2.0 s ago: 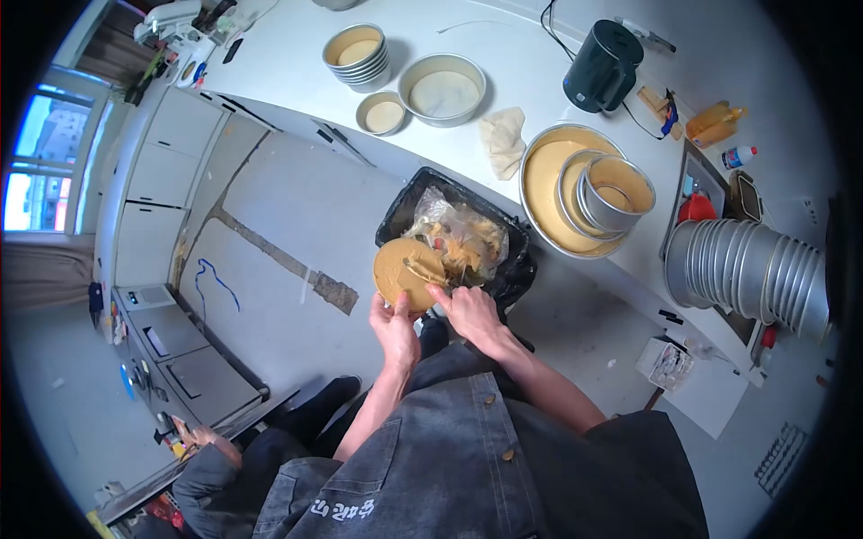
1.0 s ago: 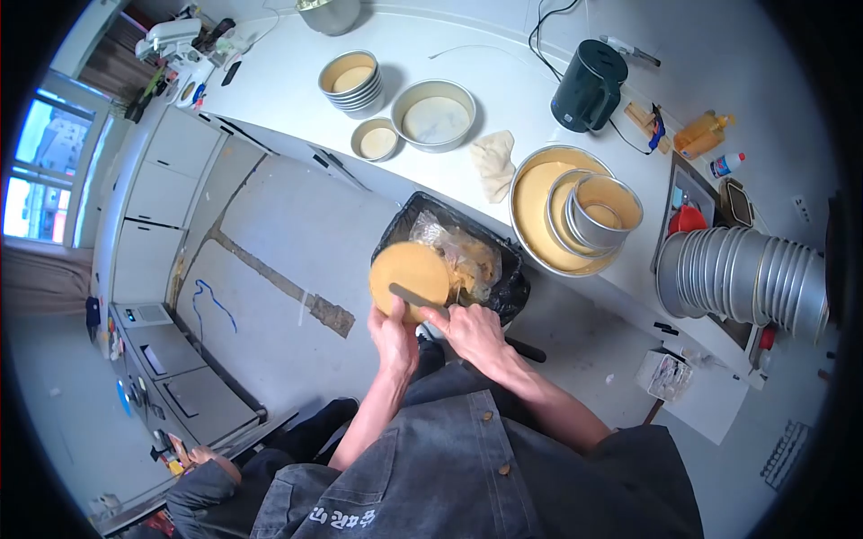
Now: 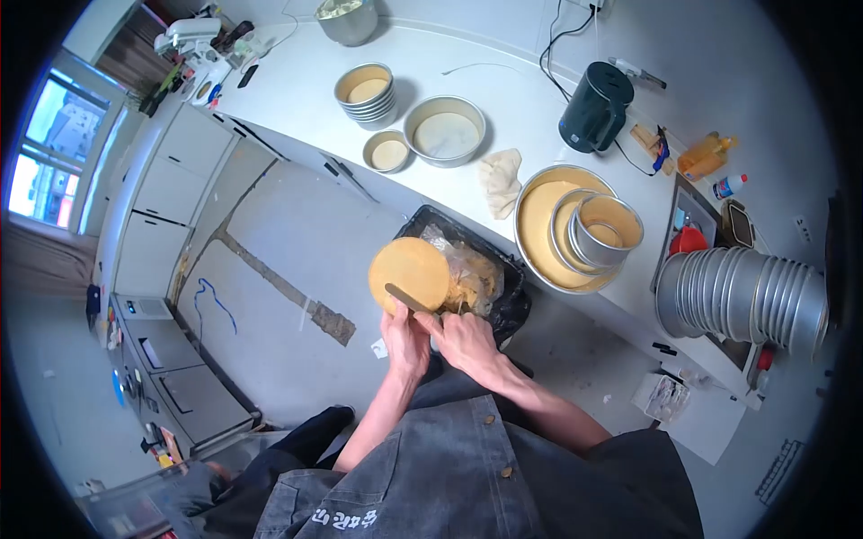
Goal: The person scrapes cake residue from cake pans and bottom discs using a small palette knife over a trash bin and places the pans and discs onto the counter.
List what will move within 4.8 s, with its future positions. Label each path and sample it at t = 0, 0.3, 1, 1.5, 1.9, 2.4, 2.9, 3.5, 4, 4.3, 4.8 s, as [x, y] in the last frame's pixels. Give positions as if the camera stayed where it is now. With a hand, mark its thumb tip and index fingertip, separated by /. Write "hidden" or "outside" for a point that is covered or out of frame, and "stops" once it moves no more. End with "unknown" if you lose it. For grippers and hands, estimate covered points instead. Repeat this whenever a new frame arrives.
round cake pan bottom disc: [410, 276] [410, 304] [407, 322] [406, 296] [395, 325] [448, 241] [498, 186] stops
black-handled palette knife: [422, 310] [432, 307] [442, 296] [422, 319] [408, 334] [588, 344] [598, 334] [614, 317] [550, 337] [511, 367] [478, 265]
loose-bottom metal cake pan: [605, 228] [605, 228] [605, 228] [605, 228] [605, 228] [605, 228] [605, 228] [546, 246] [497, 255] [475, 259] [448, 269]
left hand: [396, 295]/[404, 281] [401, 312]/[410, 305] [400, 329]/[399, 322] [393, 316]/[398, 306] [383, 337]/[384, 330] [436, 244]/[441, 237] [565, 208]/[557, 237] [534, 222]/[522, 205] [486, 279]/[479, 220] [454, 289]/[445, 225] [432, 280]/[414, 220]
right hand: [421, 319]/[445, 322] [428, 320]/[460, 335] [444, 298]/[463, 312] [425, 324]/[453, 339] [423, 328]/[444, 343] [590, 343]/[578, 375] [593, 392]/[575, 413] [612, 326]/[609, 331] [519, 292]/[519, 289] [465, 321]/[468, 336] [483, 280]/[492, 272]

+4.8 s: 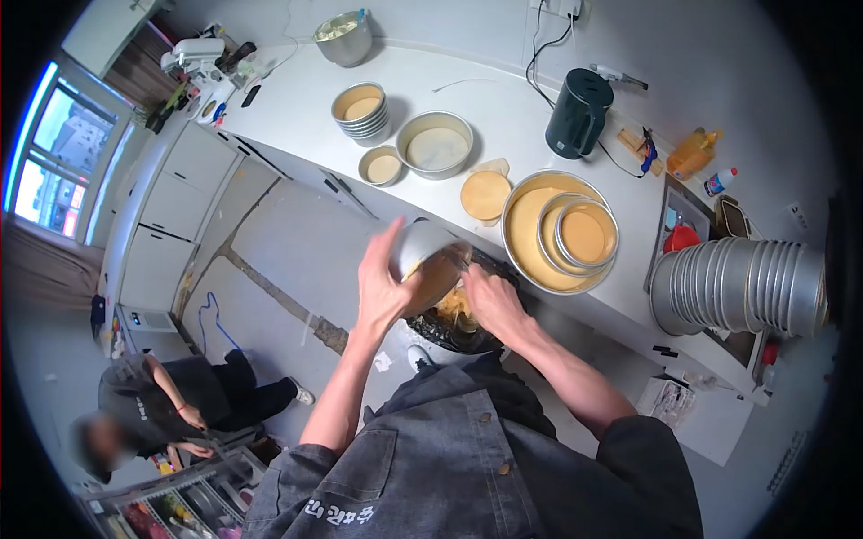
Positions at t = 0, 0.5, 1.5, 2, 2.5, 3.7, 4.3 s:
black-handled palette knife: [461, 264] [480, 353] [450, 255] [476, 341] [469, 340] [473, 352] hidden
loose-bottom metal cake pan: [430, 265] [434, 246] [413, 262] [423, 254] [424, 249] [428, 257] [430, 265]
right hand: [467, 278]/[476, 271] [426, 305]/[428, 322] [449, 270]/[462, 269] [437, 306]/[438, 312] [426, 294]/[422, 308] [428, 304]/[428, 315] [456, 273]/[467, 271]

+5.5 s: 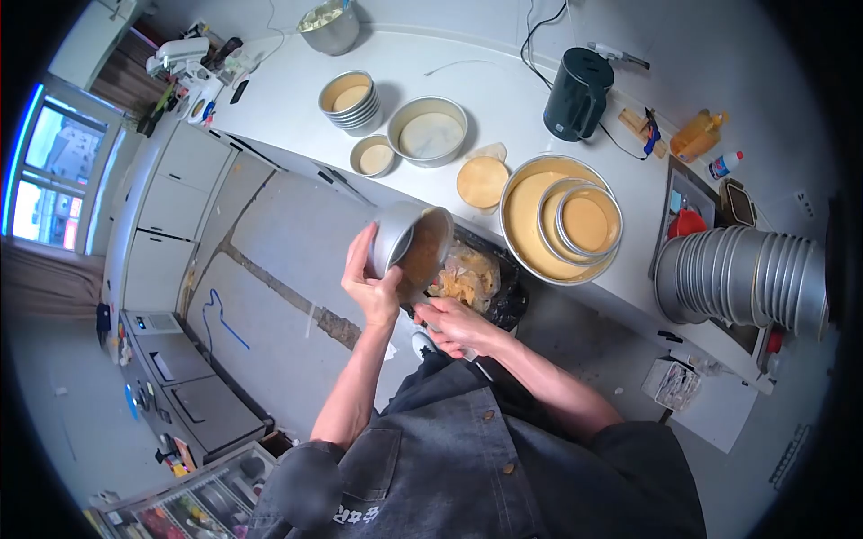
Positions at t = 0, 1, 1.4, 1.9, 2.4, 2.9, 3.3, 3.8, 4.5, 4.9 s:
black-handled palette knife: [456, 345] [469, 353] [459, 255] [472, 346] [456, 245] [462, 240] [455, 258] [441, 283] [444, 240] [425, 262]
loose-bottom metal cake pan: [411, 249] [424, 259] [419, 262] [427, 250] [409, 254] [414, 257] [407, 255] [395, 247] [390, 245] [378, 245]
left hand: [394, 273]/[378, 226] [406, 278]/[391, 234] [409, 275]/[365, 222] [408, 273]/[389, 224] [379, 262]/[368, 219] [386, 266]/[376, 220] [379, 267]/[369, 224] [363, 262]/[361, 232] [358, 268]/[367, 244] [349, 267]/[356, 247]
right hand: [424, 315]/[418, 325] [425, 320]/[423, 326] [458, 265]/[469, 264] [424, 305]/[423, 318] [464, 263]/[475, 259] [467, 265]/[473, 257] [462, 276]/[469, 269] [454, 289]/[457, 286] [446, 256]/[449, 259] [441, 264]/[447, 263]

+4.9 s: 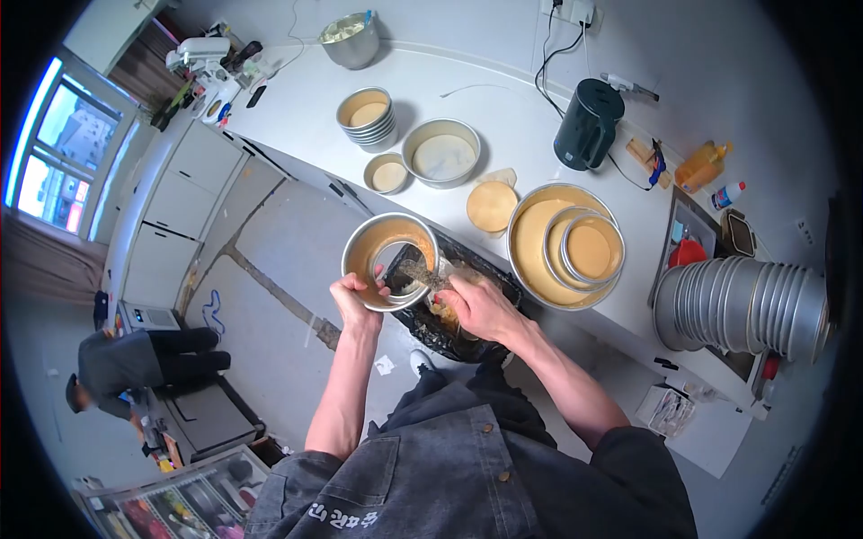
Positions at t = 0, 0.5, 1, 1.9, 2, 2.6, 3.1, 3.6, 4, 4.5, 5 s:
round cake pan bottom disc: [492, 206] [492, 206] [492, 206] [492, 206] [492, 206] [477, 197] [341, 222] [349, 236] [343, 232] [342, 228] [333, 176]
black-handled palette knife: [436, 282] [449, 263] [466, 346] [498, 304] [491, 287] [477, 243] [385, 215] [181, 130] [143, 130] [153, 133] [156, 125]
loose-bottom metal cake pan: [390, 261] [404, 257] [416, 261] [425, 277] [411, 276] [338, 259] [350, 228] [352, 237] [345, 232] [346, 228] [335, 174]
left hand: [360, 281]/[367, 262] [382, 281]/[360, 239] [396, 289]/[376, 241] [427, 321]/[456, 300] [415, 311]/[423, 280] [308, 271]/[324, 272] [329, 233]/[338, 230] [319, 237]/[339, 235] [316, 229]/[334, 230] [317, 226]/[332, 226] [303, 173]/[322, 172]
right hand: [451, 284]/[456, 283] [453, 277]/[457, 274] [433, 326]/[430, 334] [484, 285]/[487, 301] [472, 280]/[475, 285] [484, 209]/[485, 219] [370, 225]/[375, 224] [170, 146]/[202, 184] [176, 154]/[204, 196] [180, 146]/[203, 182] [172, 140]/[192, 178]

